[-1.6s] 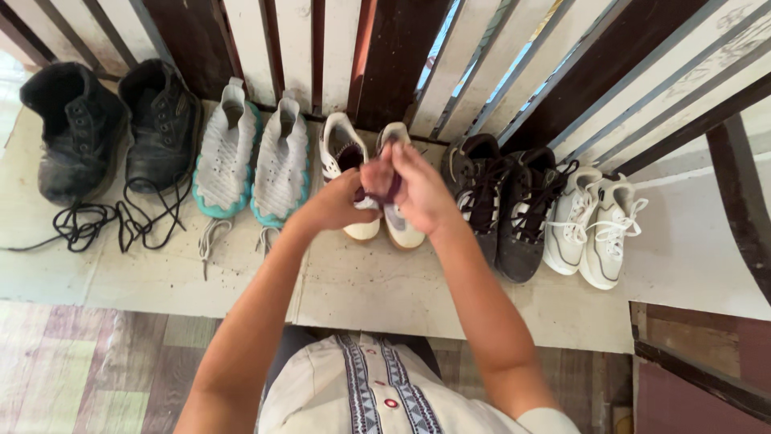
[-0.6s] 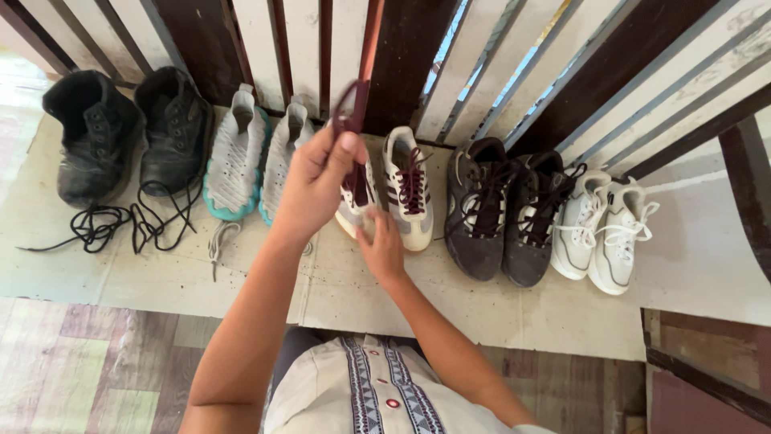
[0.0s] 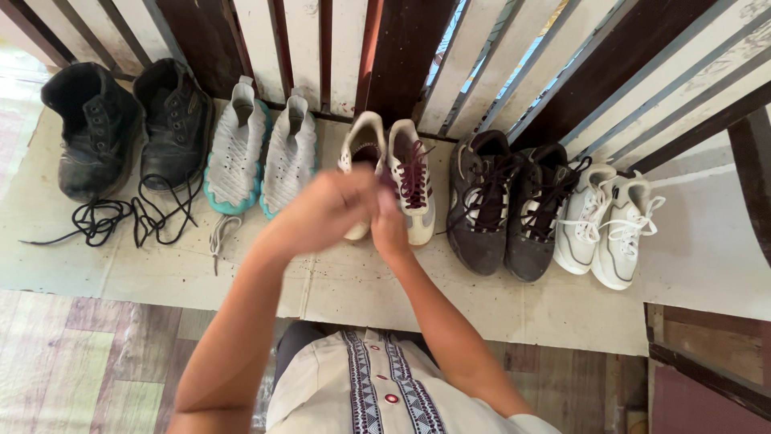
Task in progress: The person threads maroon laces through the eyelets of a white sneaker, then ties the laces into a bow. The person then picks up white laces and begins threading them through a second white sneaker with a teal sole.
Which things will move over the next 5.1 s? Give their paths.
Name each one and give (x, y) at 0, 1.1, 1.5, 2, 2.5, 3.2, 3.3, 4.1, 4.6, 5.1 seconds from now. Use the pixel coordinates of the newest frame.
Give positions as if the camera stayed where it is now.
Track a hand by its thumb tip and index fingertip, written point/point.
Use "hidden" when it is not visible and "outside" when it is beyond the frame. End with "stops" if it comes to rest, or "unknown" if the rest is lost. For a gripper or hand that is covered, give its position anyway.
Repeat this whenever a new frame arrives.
maroon shoelace: (381, 181) (319, 241) (333, 227) (337, 233) (325, 240) (325, 238) (325, 239) (328, 241) (360, 217) (365, 209)
left hand: (389, 202)/(384, 203) (354, 198)/(357, 188) (253, 197)/(252, 189) (357, 205)/(352, 210) (363, 201)/(361, 195) (356, 199)/(359, 196) (353, 195)/(355, 192) (361, 198)/(366, 192) (357, 185)/(358, 189) (353, 181)/(354, 186)
right hand: (374, 210)/(375, 195) (336, 227)/(335, 209) (401, 248)/(394, 255) (387, 207)/(376, 204) (381, 201)/(382, 189) (379, 203)/(380, 189) (378, 203)/(380, 189) (374, 200)/(378, 195) (465, 152)/(452, 138) (485, 143)/(476, 149)

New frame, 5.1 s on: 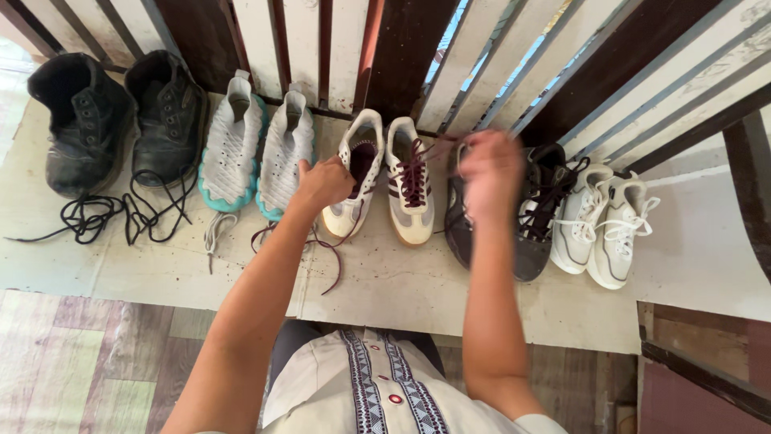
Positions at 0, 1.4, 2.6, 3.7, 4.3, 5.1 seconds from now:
maroon shoelace: (359, 207) (361, 200) (356, 193) (329, 184) (338, 189) (362, 192)
left hand: (347, 177)/(347, 182) (344, 203)/(344, 196) (347, 167)/(338, 166) (134, 123)/(155, 132) (340, 194)/(328, 182) (356, 180)/(359, 176)
right hand: (482, 142)/(473, 148) (380, 200)/(376, 200) (361, 182)/(358, 180) (355, 218)/(373, 156) (354, 218)/(382, 161) (364, 205)/(379, 180)

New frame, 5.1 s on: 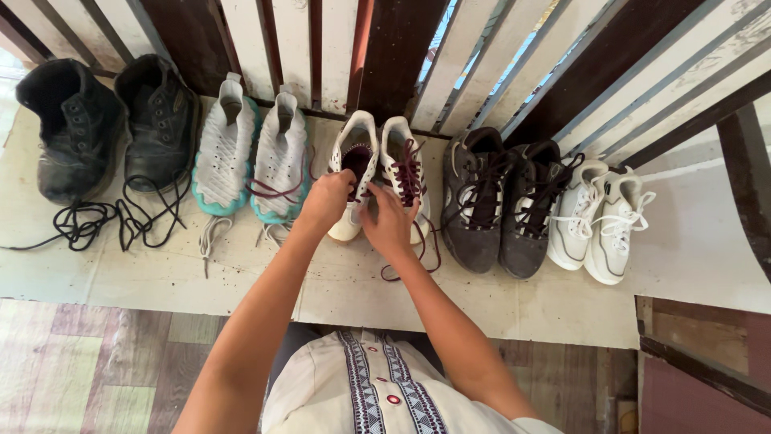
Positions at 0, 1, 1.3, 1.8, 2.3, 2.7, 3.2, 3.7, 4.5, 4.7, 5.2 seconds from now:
maroon shoelace: (354, 197) (355, 195) (356, 196) (379, 188) (384, 179) (386, 189) (384, 190) (388, 191) (350, 188) stops
left hand: (348, 185)/(351, 180) (348, 187)/(352, 185) (351, 190)/(356, 188) (355, 221)/(328, 188) (355, 211)/(321, 193) (357, 213)/(326, 190) (358, 210)/(344, 186) (377, 156)/(373, 146) (339, 173)/(330, 174) (336, 173)/(331, 176) (330, 183)/(328, 177)
right hand: (357, 209)/(371, 184) (364, 192)/(363, 187) (364, 191)/(366, 192) (466, 137)/(460, 137) outside/(755, 127) (417, 194)/(420, 189) (430, 227)/(433, 221) (436, 223)/(439, 215) (354, 185)/(352, 182) (353, 180)/(350, 181) (346, 180)/(343, 181)

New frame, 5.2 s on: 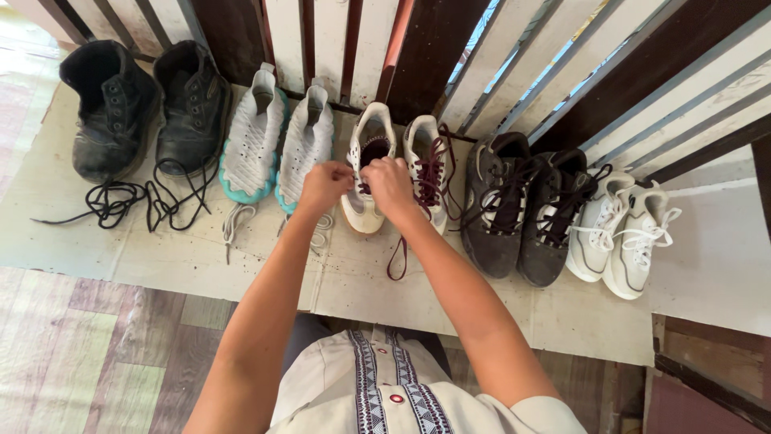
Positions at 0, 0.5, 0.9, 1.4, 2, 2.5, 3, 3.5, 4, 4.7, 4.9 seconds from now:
maroon shoelace: (365, 186) (354, 175) (364, 184) (358, 181) (373, 186) (377, 185) (375, 188) (390, 177) (387, 183) (410, 181) (408, 182)
left hand: (351, 179)/(350, 174) (206, 145)/(220, 147) (352, 184)/(346, 171) (280, 122)/(275, 129) (362, 170)/(367, 162) (367, 173)/(370, 172) (370, 179)/(374, 176) (351, 161)/(354, 165) (354, 164)/(355, 168) (356, 172)/(363, 166) (358, 171)/(366, 163)
right hand: (368, 177)/(365, 179) (395, 183)/(381, 155) (382, 204)/(397, 172) (364, 229)/(371, 215) (393, 177)/(392, 168) (388, 178)/(388, 176) (384, 180)/(386, 180) (511, 126)/(491, 130) (452, 99)/(453, 93) (669, 149)/(619, 168) (712, 160)/(687, 144)

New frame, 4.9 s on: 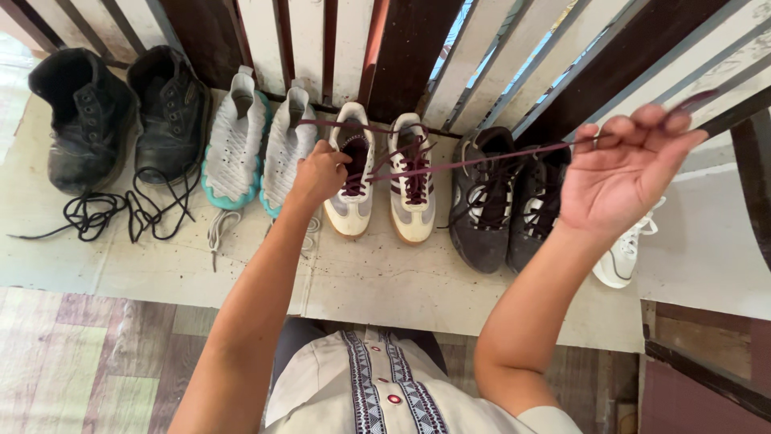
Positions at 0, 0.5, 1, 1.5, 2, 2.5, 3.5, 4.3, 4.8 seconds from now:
maroon shoelace: (385, 176) (374, 196) (367, 201) (348, 184) (348, 184) (344, 183) (341, 180) (354, 181) (355, 181)
left hand: (341, 168)/(348, 160) (381, 184)/(390, 195) (366, 201)/(360, 200) (336, 166)/(327, 164) (334, 173)/(329, 167) (333, 170)/(330, 167) (296, 158)/(300, 156) (344, 164)/(347, 163) (347, 167)/(351, 153)
right hand: (678, 140)/(653, 125) (392, 215)/(388, 201) (373, 218)/(375, 196) (350, 175)/(349, 171) (346, 173)/(343, 170) (344, 172)/(342, 144) (329, 204)/(386, 169) (365, 173)/(366, 169) (367, 170)/(369, 166)

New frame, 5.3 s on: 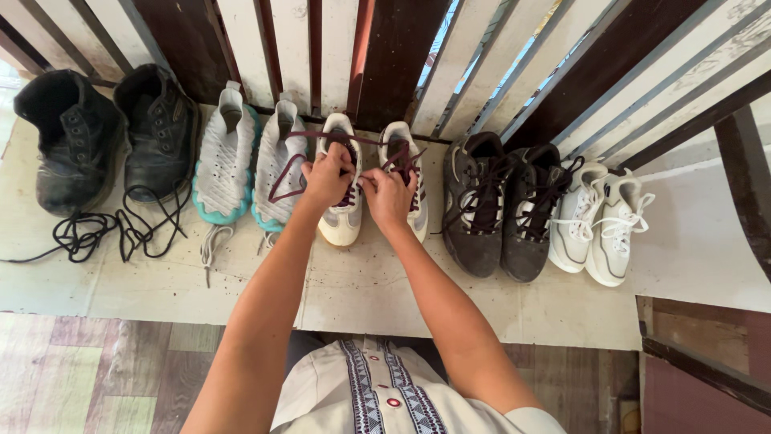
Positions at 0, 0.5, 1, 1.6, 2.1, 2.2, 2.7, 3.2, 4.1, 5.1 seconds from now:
maroon shoelace: (347, 192) (370, 171) (362, 180) (364, 182) (388, 181) (388, 182) (341, 189) (339, 190) (319, 178) (355, 189)
left hand: (347, 176)/(346, 158) (323, 158)/(332, 156) (327, 161)/(337, 157) (329, 166)/(340, 155) (329, 173)/(346, 156) (328, 171)/(345, 152) (328, 166)/(318, 168) (327, 166)/(323, 168) outside (350, 174)/(352, 171)
right hand: (361, 180)/(365, 180) (551, 104)/(532, 98) (398, 174)/(391, 176) (380, 206)/(394, 197) (682, 142)/(650, 151) (705, 145)/(688, 131) (361, 167)/(361, 164) (337, 174)/(338, 171) (352, 172)/(351, 160) (365, 182)/(367, 170)

